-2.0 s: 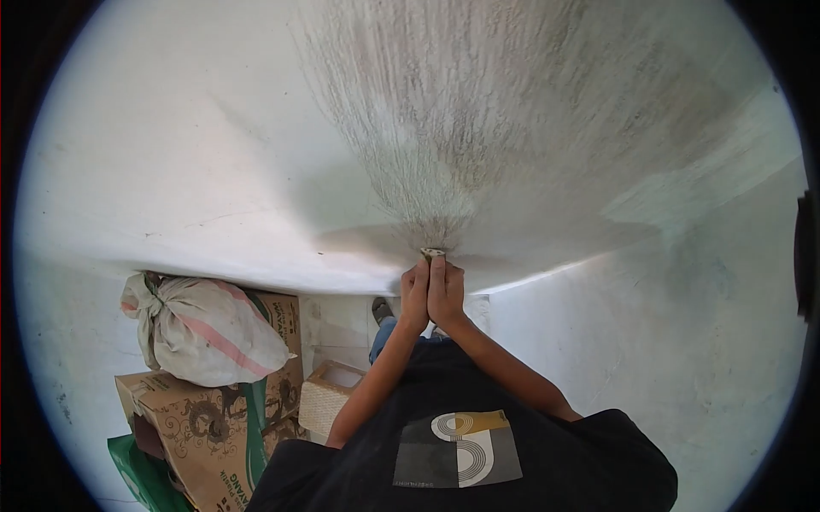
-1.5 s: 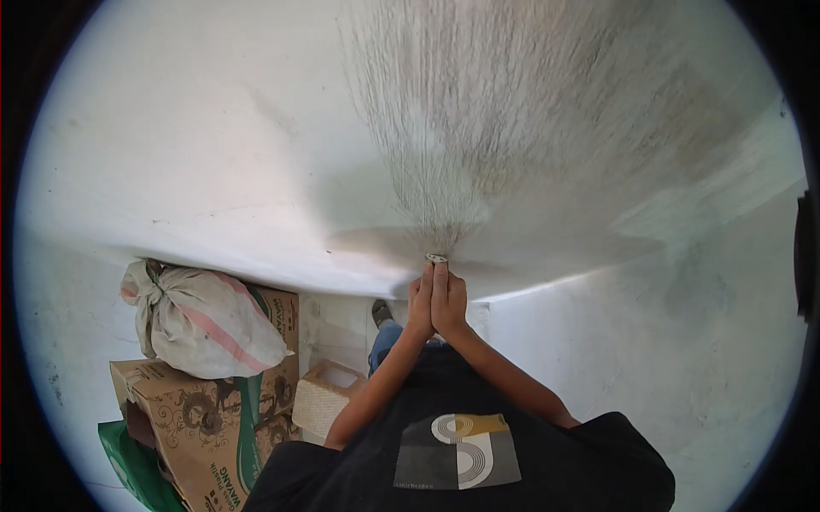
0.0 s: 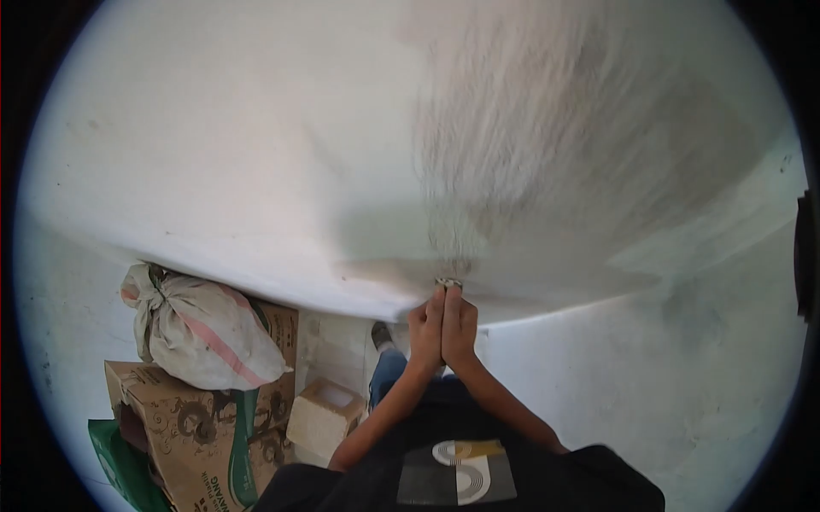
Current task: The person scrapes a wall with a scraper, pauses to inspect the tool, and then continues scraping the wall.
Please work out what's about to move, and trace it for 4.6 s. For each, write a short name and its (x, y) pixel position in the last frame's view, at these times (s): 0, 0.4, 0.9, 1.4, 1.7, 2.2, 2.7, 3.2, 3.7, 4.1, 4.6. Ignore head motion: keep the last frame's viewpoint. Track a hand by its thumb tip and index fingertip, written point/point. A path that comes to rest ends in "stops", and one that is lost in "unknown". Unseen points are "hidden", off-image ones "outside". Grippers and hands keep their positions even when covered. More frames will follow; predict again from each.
small hand scraper: (446, 300) (440, 295) (445, 293) (443, 300) (445, 300) (448, 302) (450, 302) (445, 301) (450, 293) (448, 294) (451, 280)
left hand: (439, 287)/(451, 299) (427, 287)/(446, 307) (433, 288)/(448, 304) (433, 294)/(449, 312) (441, 295)/(444, 299) (447, 303)/(453, 305) (439, 298)/(457, 315) (437, 288)/(451, 306) (442, 280)/(450, 297) (438, 290)/(452, 311) (438, 278)/(459, 302)

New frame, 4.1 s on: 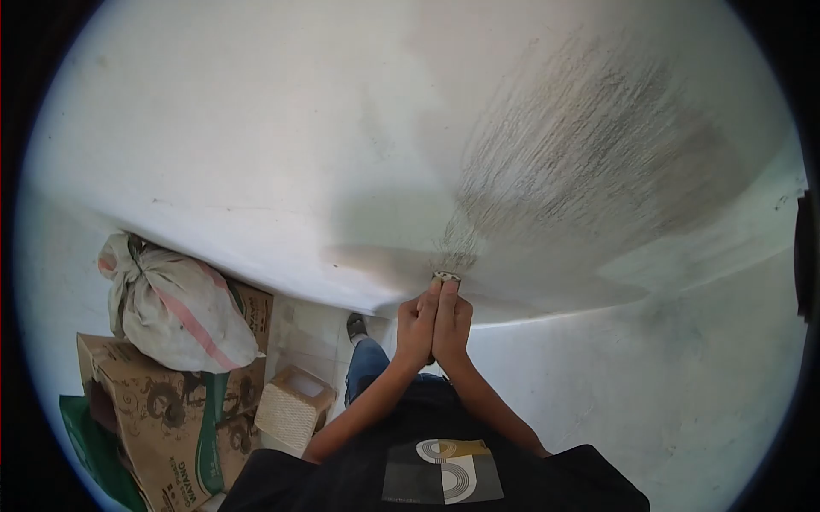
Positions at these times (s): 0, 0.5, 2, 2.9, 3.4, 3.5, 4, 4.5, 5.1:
small hand scraper: (442, 292) (450, 278) (449, 266) (441, 278) (433, 287) (433, 288) (422, 311) (364, 343) (357, 329)
left hand: (433, 288)/(443, 310) (439, 275)/(454, 301) (433, 265)/(452, 291) (425, 266)/(442, 294) (417, 276)/(443, 294) (420, 281)/(442, 296) (413, 296)/(426, 306) (355, 329)/(360, 313) (332, 287)/(345, 287)
right hand: (449, 285)/(425, 306) (452, 283)/(430, 300) (452, 260)/(422, 286) (449, 271)/(419, 290) (443, 273)/(416, 295) (444, 276)/(417, 299) (440, 288)/(406, 311) (375, 320)/(351, 333) (370, 309)/(357, 313)

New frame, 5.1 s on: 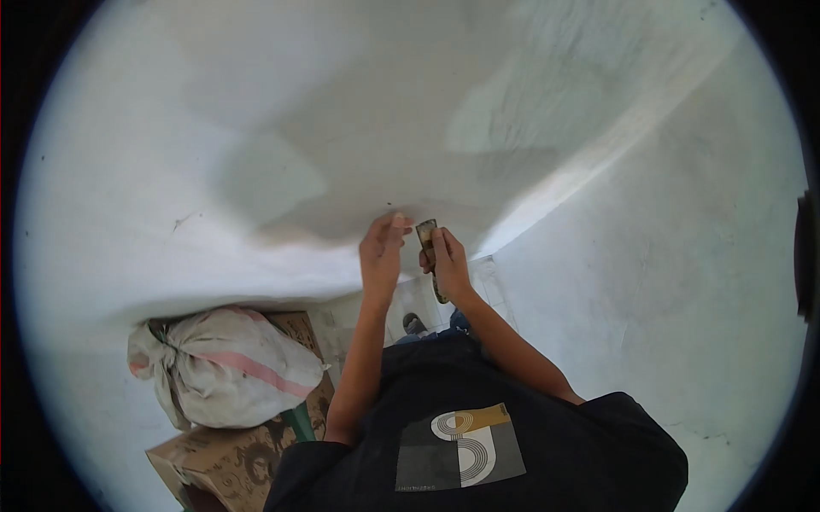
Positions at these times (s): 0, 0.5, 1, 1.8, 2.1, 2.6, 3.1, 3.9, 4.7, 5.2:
small hand scraper: (432, 256) (441, 256) (464, 218) (468, 205) (469, 207) (467, 210) (466, 210) (466, 209) (470, 207) (476, 203)
left hand: (397, 220)/(405, 220) (384, 220)/(398, 222) (463, 200)/(474, 211) (464, 196)/(476, 210) (466, 190)/(474, 204) (461, 195)/(470, 209) (462, 197)/(471, 210) (463, 193)/(471, 205) (465, 194)/(474, 206) (474, 190)/(481, 205)
right hand: (436, 230)/(423, 242) (447, 230)/(436, 246) (472, 201)/(456, 217) (475, 190)/(464, 210) (473, 195)/(464, 210) (469, 195)/(461, 210) (471, 199)/(463, 214) (473, 196)/(462, 213) (476, 193)/(466, 211) (485, 186)/(474, 206)

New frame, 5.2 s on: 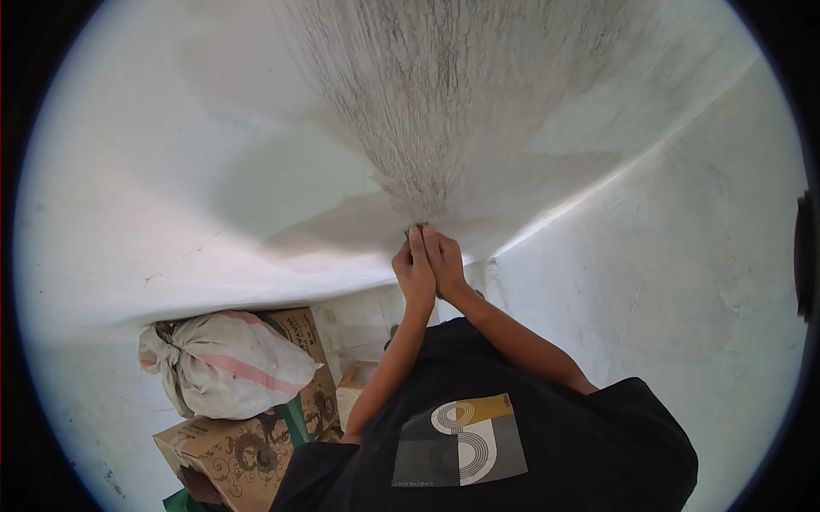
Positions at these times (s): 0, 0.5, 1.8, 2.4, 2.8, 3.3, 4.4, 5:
small hand scraper: (422, 243) (406, 250) (383, 259) (375, 265) (364, 264) (352, 265) (328, 274) (322, 267)
left hand: (415, 232)/(431, 243) (398, 235)/(417, 247) (373, 251)/(394, 262) (362, 252)/(382, 261) (353, 257)/(374, 263) (338, 260)/(361, 264) (317, 259)/(340, 271) (309, 262)/(334, 278)
right hand: (429, 226)/(423, 245) (409, 234)/(407, 249) (383, 249)/(384, 263) (369, 250)/(371, 263) (362, 254)/(366, 267) (348, 257)/(355, 270) (323, 261)/(328, 274) (322, 260)/(330, 273)

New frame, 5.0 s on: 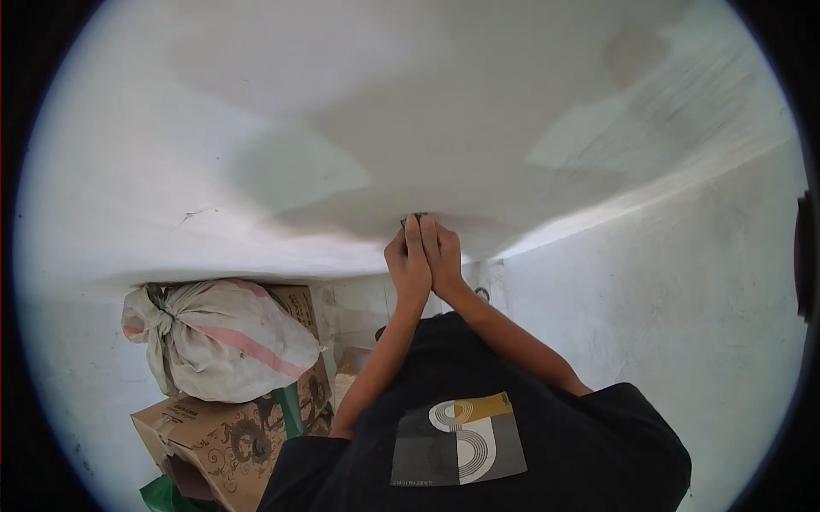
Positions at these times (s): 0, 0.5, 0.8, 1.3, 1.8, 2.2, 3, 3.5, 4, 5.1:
small hand scraper: (419, 234) (427, 233) (432, 238) (428, 238) (437, 235) (446, 235) (455, 232) (460, 232) (472, 230) (483, 231)
left hand: (411, 225)/(428, 248) (420, 225)/(435, 243) (424, 225)/(436, 247) (419, 228)/(435, 246) (429, 228)/(442, 248) (439, 222)/(452, 241) (448, 216)/(462, 236) (454, 221)/(466, 238) (467, 221)/(478, 236) (478, 225)/(485, 239)
right hand: (425, 226)/(419, 242) (432, 219)/(425, 238) (431, 227)/(426, 246) (432, 226)/(424, 246) (440, 227)/(430, 236) (453, 221)/(443, 234) (462, 216)/(452, 230) (465, 221)/(457, 235) (475, 221)/(469, 234) (487, 223)/(477, 233)

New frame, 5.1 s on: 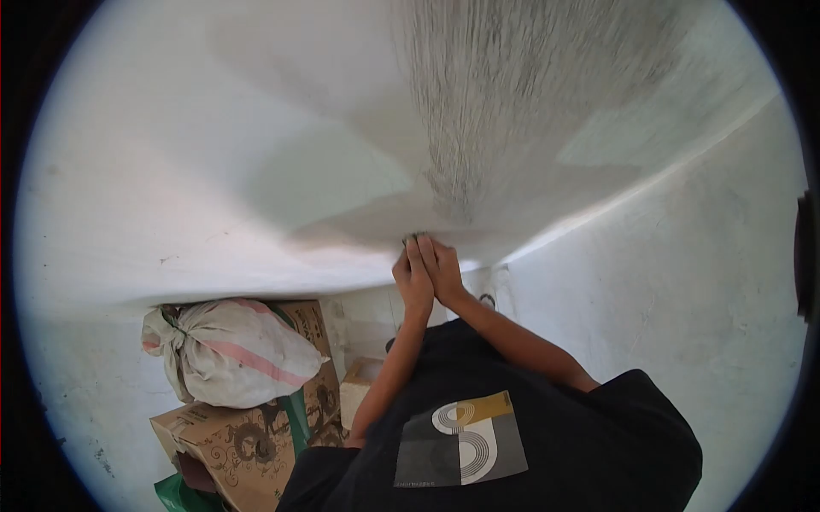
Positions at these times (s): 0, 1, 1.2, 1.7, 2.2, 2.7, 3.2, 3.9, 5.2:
small hand scraper: (419, 250) (422, 251) (425, 247) (430, 244) (438, 242) (436, 245) (435, 243) (435, 233) (423, 238)
left hand: (410, 244)/(426, 256) (414, 240)/(431, 256) (418, 240)/(433, 255) (423, 237)/(437, 251) (430, 235)/(444, 249) (429, 232)/(443, 247) (426, 234)/(442, 249) (425, 228)/(442, 248) (413, 232)/(432, 251)
right hand: (418, 242)/(415, 251) (421, 238)/(420, 252) (425, 236)/(422, 252) (431, 232)/(426, 247) (439, 231)/(435, 246) (438, 230)/(432, 250) (434, 229)/(430, 248) (435, 226)/(433, 244) (425, 228)/(421, 245)

